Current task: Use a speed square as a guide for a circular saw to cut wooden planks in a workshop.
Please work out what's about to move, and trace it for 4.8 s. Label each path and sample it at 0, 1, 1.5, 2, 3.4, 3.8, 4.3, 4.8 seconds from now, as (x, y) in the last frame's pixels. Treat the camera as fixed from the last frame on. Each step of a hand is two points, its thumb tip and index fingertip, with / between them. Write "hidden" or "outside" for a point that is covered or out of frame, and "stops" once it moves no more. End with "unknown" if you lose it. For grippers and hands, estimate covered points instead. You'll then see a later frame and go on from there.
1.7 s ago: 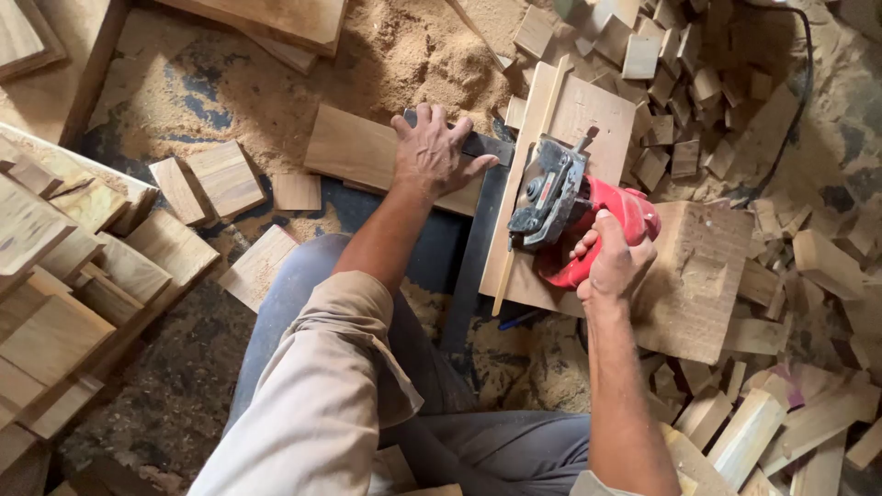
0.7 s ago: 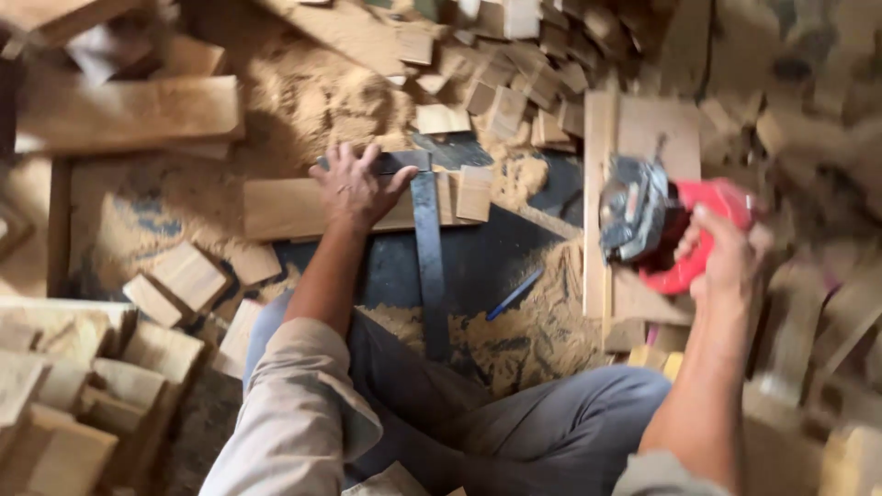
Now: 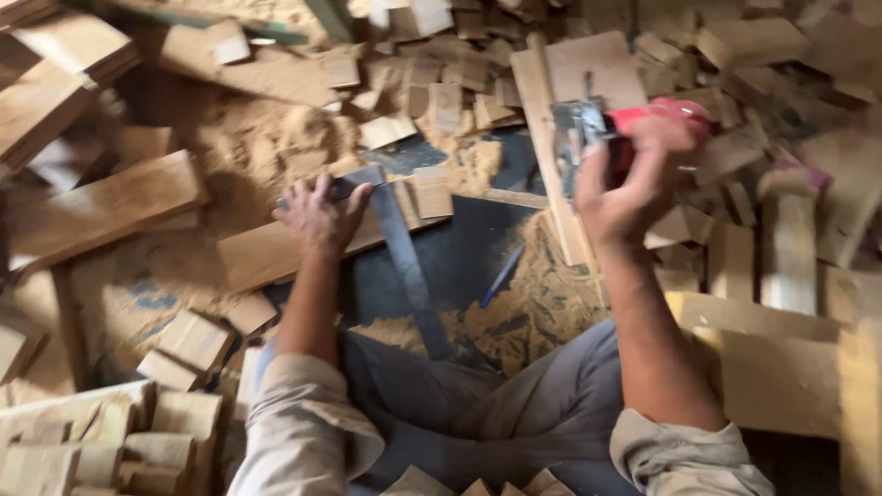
red circular saw with plywood base: (604, 145) (532, 97) (532, 97) (532, 97) (532, 97) (614, 148) (599, 169) (494, 232)
dark metal try square: (400, 241) (398, 184) hidden hidden (421, 243) (424, 242) (421, 241) (412, 246)
wooden plank with notched ends: (331, 230) (337, 203) (342, 179) (339, 193) (347, 224) (346, 225) (346, 225) (330, 235)
left hand: (371, 189)/(330, 179) (363, 161)/(321, 147) (359, 193)/(349, 145) (336, 192)/(329, 168) (387, 193)/(360, 160) (382, 190)/(357, 162) (383, 188)/(346, 175) (371, 193)/(341, 180)
right hand: (599, 145)/(630, 127) (426, 246)/(435, 249) unknown

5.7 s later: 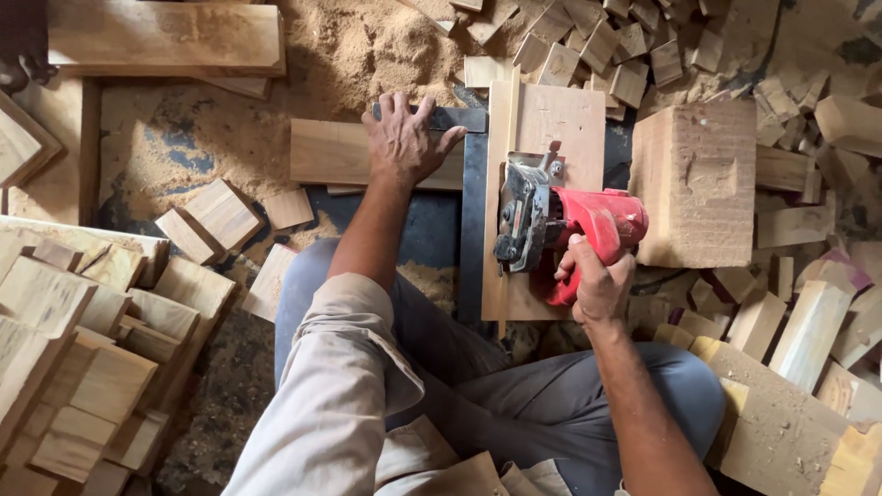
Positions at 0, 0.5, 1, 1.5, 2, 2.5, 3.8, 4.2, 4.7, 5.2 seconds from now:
red circular saw with plywood base: (554, 218) (553, 215) (553, 210) (551, 201) (552, 191) (549, 179) (543, 133) (561, 101) (713, 190) (698, 175)
right hand: (578, 238)/(572, 244) (579, 234)/(573, 240) (578, 228)/(573, 232) (577, 222)/(572, 225) (579, 212)/(573, 220) (578, 195)/(574, 200) (574, 137)/(566, 144) (593, 86)/(590, 95) (771, 195)/(769, 191) (765, 170)/(782, 159)

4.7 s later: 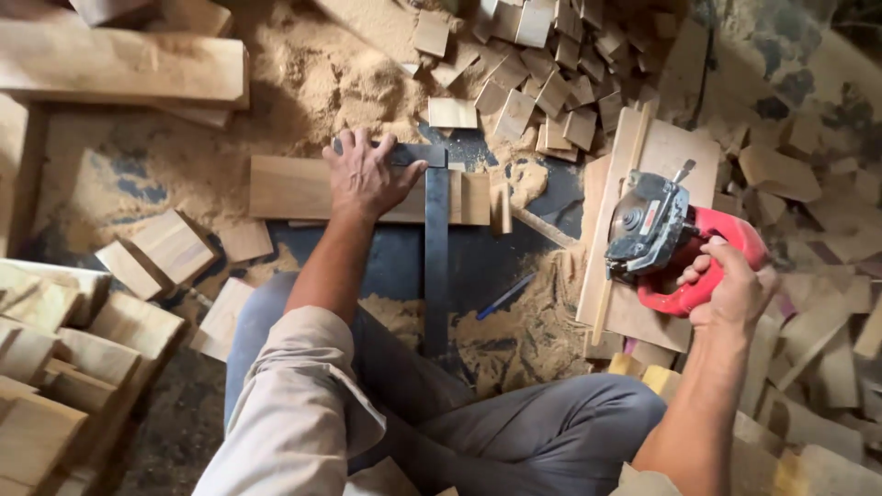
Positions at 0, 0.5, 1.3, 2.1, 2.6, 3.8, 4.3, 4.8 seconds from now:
red circular saw with plywood base: (666, 231) (652, 217) (653, 226) (653, 226) (653, 226) (653, 226) (653, 226) (627, 240)
dark metal try square: (436, 231) (437, 227) (438, 235) (439, 224) (532, 187) (426, 223) (432, 239) (433, 242)
left hand: (426, 167)/(391, 139) (427, 163)/(392, 131) (428, 165)/(392, 136) (429, 164)/(394, 130) (404, 219)/(409, 165) (417, 175)/(391, 134) (424, 184)/(405, 140) (423, 187)/(397, 151)
right hand: (716, 239)/(714, 235) (710, 216)/(723, 206) (501, 237)/(515, 214) (421, 281)/(432, 277) (497, 247)/(505, 254) (412, 281)/(423, 287) (723, 242)/(750, 242) (662, 237)/(680, 227)

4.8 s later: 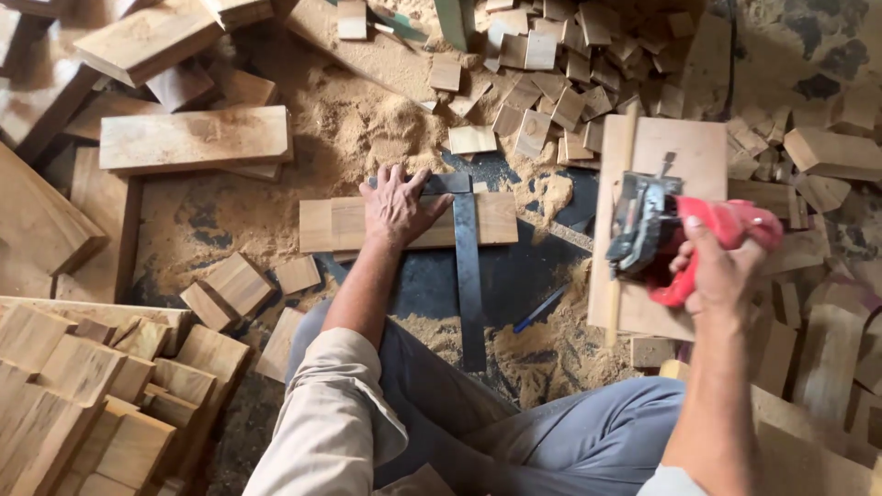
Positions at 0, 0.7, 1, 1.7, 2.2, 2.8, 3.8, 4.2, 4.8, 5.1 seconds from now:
red circular saw with plywood base: (664, 230) (545, 262) (542, 258) (537, 257) (534, 252) (530, 241) (517, 210) (509, 191) (608, 196) (673, 225)
wooden plank with notched ends: (408, 222) (399, 222) (398, 223) (395, 223) (395, 223) (394, 224) (389, 220) (388, 219) (396, 216) (399, 219)
right hand: (696, 220)/(715, 208) (565, 274)/(561, 278) (561, 275)/(559, 282) (561, 271)/(559, 275) (560, 269)/(559, 272) (558, 259)/(556, 261) (552, 218)/(549, 218) (548, 195)/(546, 197) (669, 198)/(671, 182) (727, 227)/(738, 209)

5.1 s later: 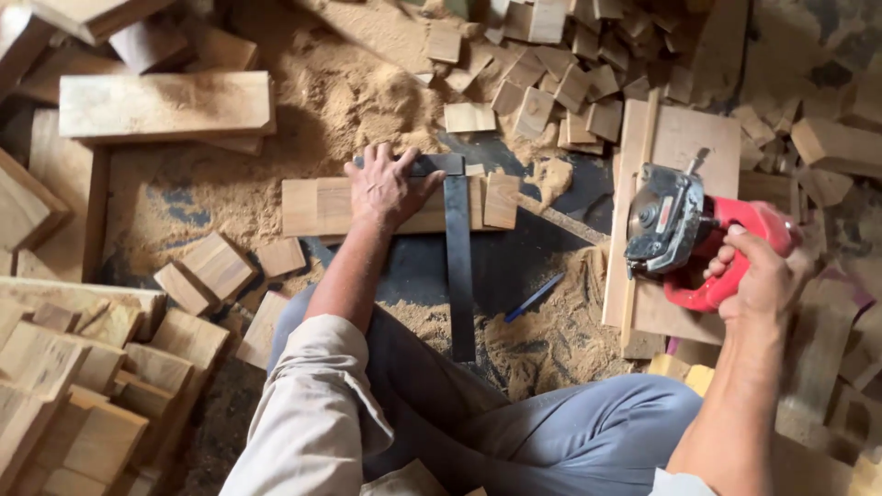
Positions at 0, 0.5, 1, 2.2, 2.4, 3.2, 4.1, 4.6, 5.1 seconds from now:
red circular saw with plywood base: (685, 225) (702, 206) (683, 220) (683, 220) (683, 220) (683, 220) (591, 238) (554, 245) (518, 246)
dark metal try square: (458, 237) (458, 232) (455, 234) (558, 141) (565, 143) (454, 215) (450, 217) (446, 226) (445, 224)
wooden plank with notched ends: (393, 204) (395, 198) (389, 199) (390, 179) (405, 169) (401, 186) (397, 185) (385, 192) (373, 192)
left hand: (444, 177)/(416, 150) (445, 172)/(416, 151) (439, 172)/(409, 142) (408, 194)/(413, 151) (404, 169)/(402, 154) (429, 160)/(403, 126) (429, 157)/(404, 130) (426, 162)/(400, 134) (426, 165)/(404, 136)
right hand: (739, 227)/(751, 208) (738, 205)/(785, 200) (489, 221)/(492, 162) (512, 211)/(526, 212) (512, 210)/(526, 210) (449, 274)/(461, 273) unknown

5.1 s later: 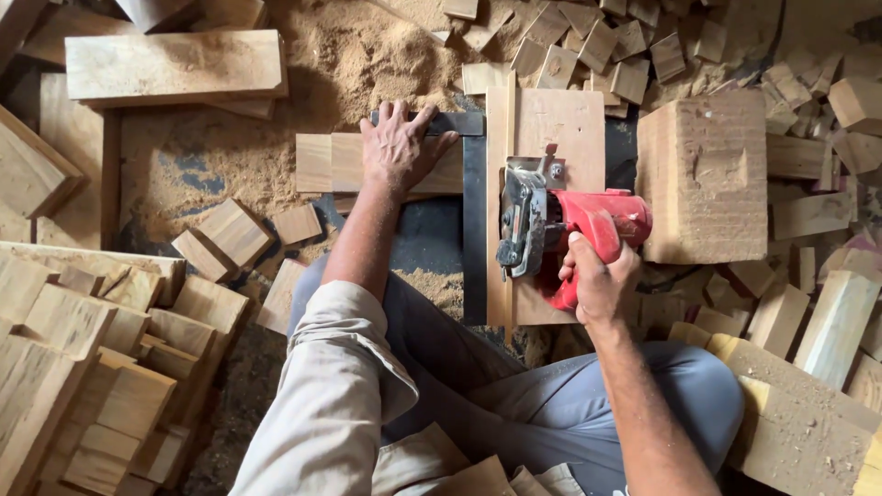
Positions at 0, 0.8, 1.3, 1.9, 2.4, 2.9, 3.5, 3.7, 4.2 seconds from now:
red circular saw with plywood base: (554, 218) (549, 213) (546, 209) (545, 201) (541, 193) (532, 170) (521, 146) (518, 131) (616, 130)
wooden plank with notched ends: (401, 164) (398, 164) (397, 165) (393, 167) (390, 168) (385, 163) (382, 162) (381, 161) (393, 152)
right hand: (576, 236)/(574, 237) (578, 232)/(573, 231) (578, 229)/(572, 228) (578, 219)/(573, 217) (575, 210)/(573, 207) (575, 182)/(575, 180) (572, 148)/(570, 151) (571, 129)/(569, 127) (682, 114)/(680, 122)

